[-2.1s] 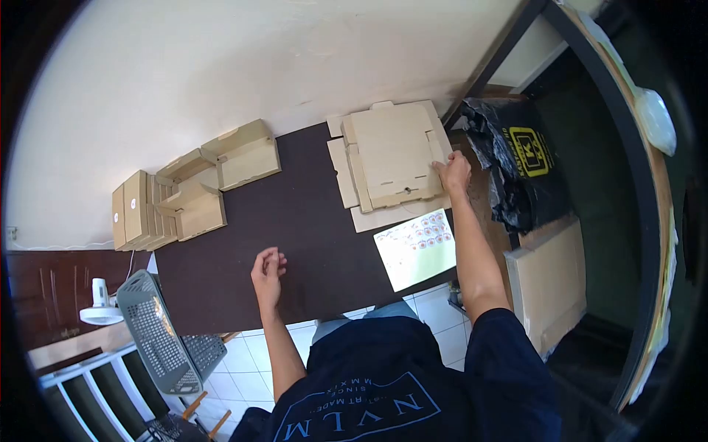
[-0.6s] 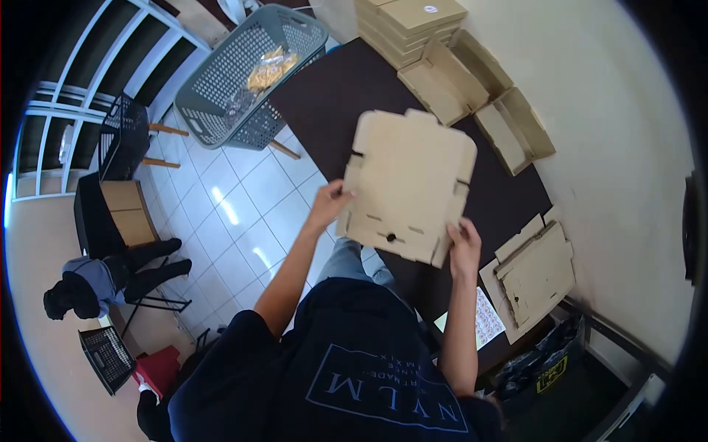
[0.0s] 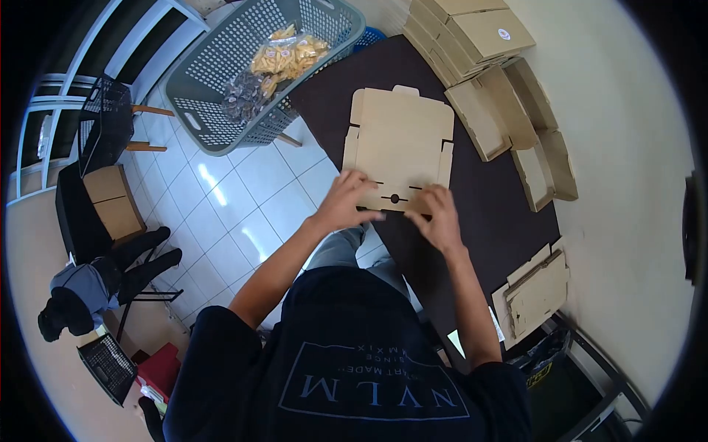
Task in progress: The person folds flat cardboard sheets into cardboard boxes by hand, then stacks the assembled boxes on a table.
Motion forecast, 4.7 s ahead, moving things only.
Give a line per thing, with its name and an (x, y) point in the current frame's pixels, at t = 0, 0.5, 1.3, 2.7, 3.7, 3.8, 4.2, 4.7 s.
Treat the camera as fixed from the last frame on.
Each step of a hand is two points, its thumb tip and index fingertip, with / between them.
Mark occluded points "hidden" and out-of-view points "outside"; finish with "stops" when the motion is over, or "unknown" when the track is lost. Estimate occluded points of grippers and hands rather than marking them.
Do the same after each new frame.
left hand: (375, 209)/(376, 186) (379, 195)/(368, 183) (375, 197)/(364, 172) (357, 197)/(357, 182) (383, 180)/(373, 152) (386, 181)/(373, 152) (382, 181)/(367, 150) (366, 183)/(357, 146)
right hand: (420, 207)/(426, 192) (413, 197)/(425, 189) (412, 204)/(436, 190) (427, 208)/(440, 191) (425, 178)/(440, 158) (420, 177)/(435, 157) (400, 185)/(422, 167) (419, 188)/(442, 181)

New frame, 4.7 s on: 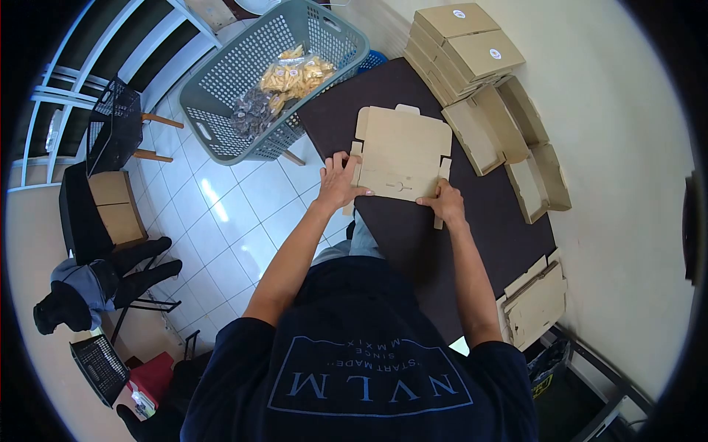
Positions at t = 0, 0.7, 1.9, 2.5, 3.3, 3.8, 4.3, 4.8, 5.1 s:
left hand: (368, 196)/(360, 161) (349, 198)/(345, 195) (359, 186)/(362, 168) (351, 182)/(347, 175) (347, 170)/(351, 154) (333, 185)/(346, 167) (347, 196)/(347, 188) (349, 188)/(342, 187) (347, 191)/(336, 192)
right hand: (417, 202)/(440, 195) (381, 211)/(386, 204) (372, 169)/(382, 175) (379, 163)/(374, 153) (364, 165)/(355, 155) (373, 168)/(362, 153) (376, 192)/(373, 182) (355, 186)/(371, 184) (356, 186)/(367, 184)

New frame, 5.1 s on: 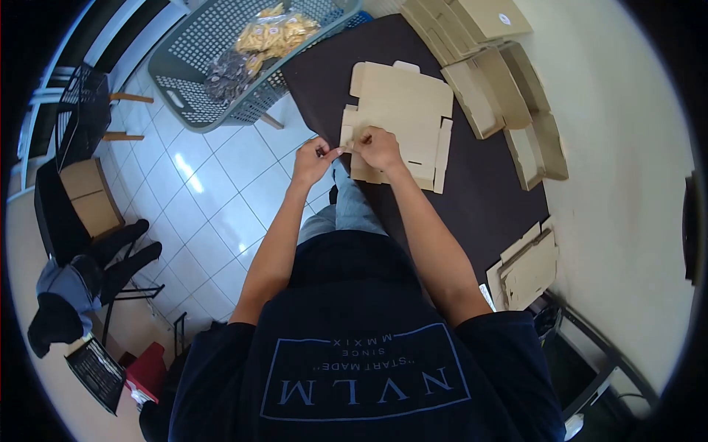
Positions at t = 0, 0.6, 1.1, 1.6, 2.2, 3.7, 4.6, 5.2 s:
left hand: (339, 152)/(327, 154) (429, 174)/(430, 168) (428, 174)/(441, 162) (431, 166)/(444, 157) (425, 168)/(442, 157) (442, 119)/(442, 126) (430, 134)/(438, 122) (415, 130)/(421, 114)
right hand: (350, 147)/(361, 145) (448, 179)/(447, 171) (443, 163)/(454, 164) (443, 167)/(455, 166) (452, 125)/(449, 130) (438, 175)/(444, 168) (436, 157)/(438, 143) (433, 169)/(435, 161)

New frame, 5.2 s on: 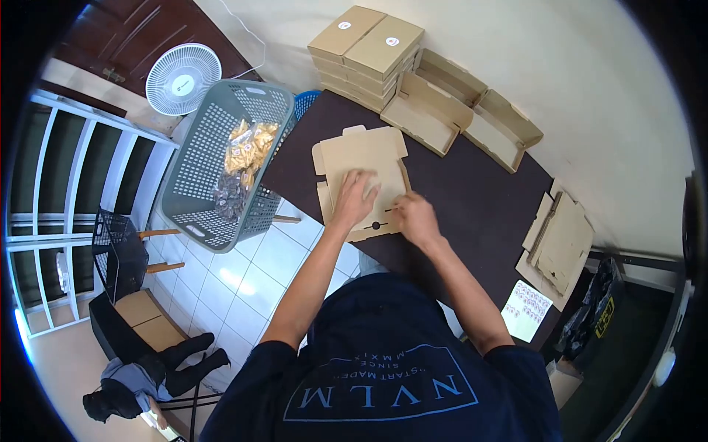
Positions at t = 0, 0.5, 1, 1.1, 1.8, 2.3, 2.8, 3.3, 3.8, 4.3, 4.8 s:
flat die-cut cardboard box sheet: (363, 182) (364, 178) (364, 177) (364, 177) (362, 172) (363, 172) (363, 173) (361, 185) (363, 187) (362, 207) (364, 210)
left hand: (375, 185)/(373, 169) (358, 236)/(350, 231) (360, 230)/(343, 214) (356, 231)/(342, 216) (362, 215)/(346, 194) (361, 217)/(341, 191) (344, 225)/(333, 198) (351, 215)/(350, 213) (325, 172)/(321, 169) (308, 192)/(324, 195) (342, 214)/(339, 200)
right hand: (405, 208)/(404, 201) (395, 230)/(397, 218) (392, 222)/(400, 205) (396, 221)/(402, 205) (390, 204)/(390, 180) (388, 209)/(402, 178) (413, 210)/(411, 187) (400, 202)/(402, 199) (400, 163)/(404, 160) (408, 166)/(398, 179) (346, 203)/(348, 187)

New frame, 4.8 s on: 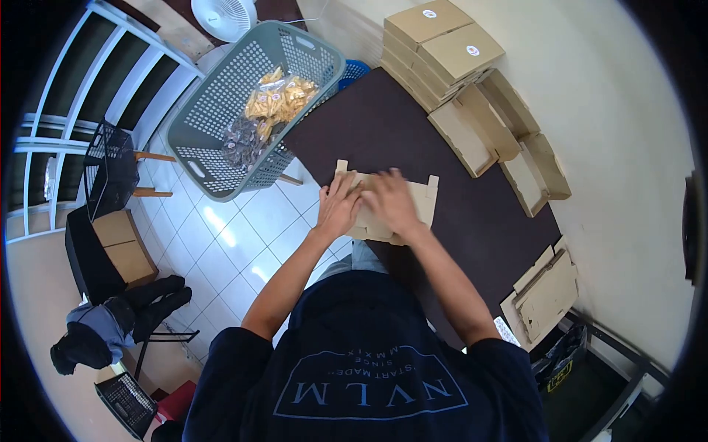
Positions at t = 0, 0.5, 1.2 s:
right hand: (369, 193)/(376, 177) (380, 209)/(391, 180) (401, 212)/(414, 186)

